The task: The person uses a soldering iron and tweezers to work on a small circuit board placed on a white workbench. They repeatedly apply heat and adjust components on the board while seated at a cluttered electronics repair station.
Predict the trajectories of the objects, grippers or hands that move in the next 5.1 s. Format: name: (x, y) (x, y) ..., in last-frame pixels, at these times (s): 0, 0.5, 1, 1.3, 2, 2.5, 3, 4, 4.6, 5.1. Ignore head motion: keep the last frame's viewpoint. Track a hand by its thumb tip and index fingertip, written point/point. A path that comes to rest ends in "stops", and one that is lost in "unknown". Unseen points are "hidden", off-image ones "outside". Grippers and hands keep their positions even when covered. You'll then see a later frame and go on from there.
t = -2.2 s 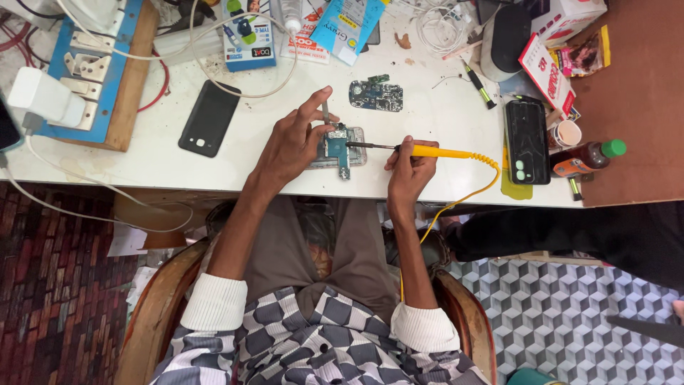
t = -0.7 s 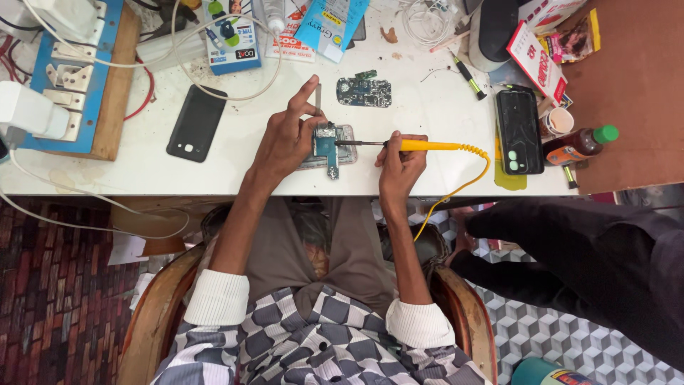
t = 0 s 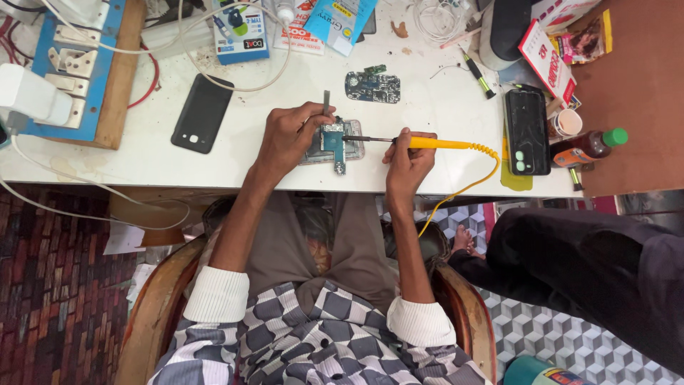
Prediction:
metal tweezers: (326, 106) (323, 102) (327, 104) (325, 101) (327, 111) (331, 123) (324, 111) (282, 131) (310, 89) (306, 96)
left hand: (325, 116)/(331, 107) (322, 115)/(330, 108) (325, 117)/(331, 109) (325, 117)/(329, 111) (326, 121)/(329, 118) (328, 128)/(331, 120) (320, 121)/(325, 117) (299, 123)/(298, 119) (321, 102)/(322, 98) (307, 93)/(322, 92)
right hand: (407, 129)/(406, 137) (407, 129)/(406, 138) (407, 130)/(407, 138) (408, 129)/(406, 137) (415, 128)/(413, 137) (410, 126)/(409, 133) (408, 127)/(409, 133) (422, 125)/(417, 130) (420, 129)/(417, 137) (411, 130)/(411, 139)

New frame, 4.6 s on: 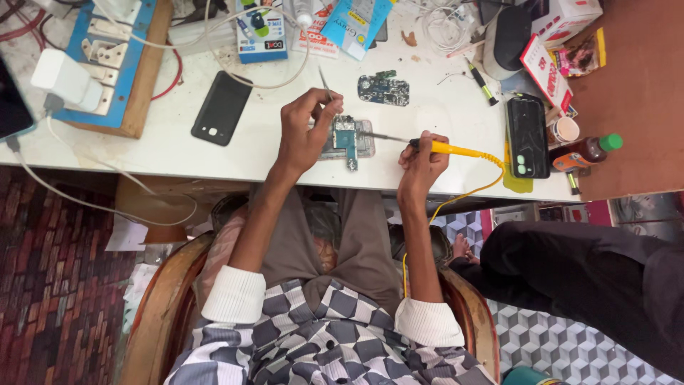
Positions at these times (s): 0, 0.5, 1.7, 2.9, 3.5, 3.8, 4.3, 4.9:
yellow soldering iron: (436, 147) (431, 146) (425, 148) stops
metal tweezers: (328, 90) (323, 97) (324, 100) (325, 100) (329, 102) (330, 106) (327, 106) (333, 102)
left hand: (338, 103)/(338, 99) (325, 93)/(338, 93) (324, 99)/(328, 92) (327, 100)/(329, 94) (331, 103)/(333, 97) (333, 107)/(335, 104) (329, 108)/(334, 102) (335, 105)/(339, 98)
right hand: (428, 132)/(425, 140) (420, 133)/(419, 142) (415, 135)/(413, 144) stops

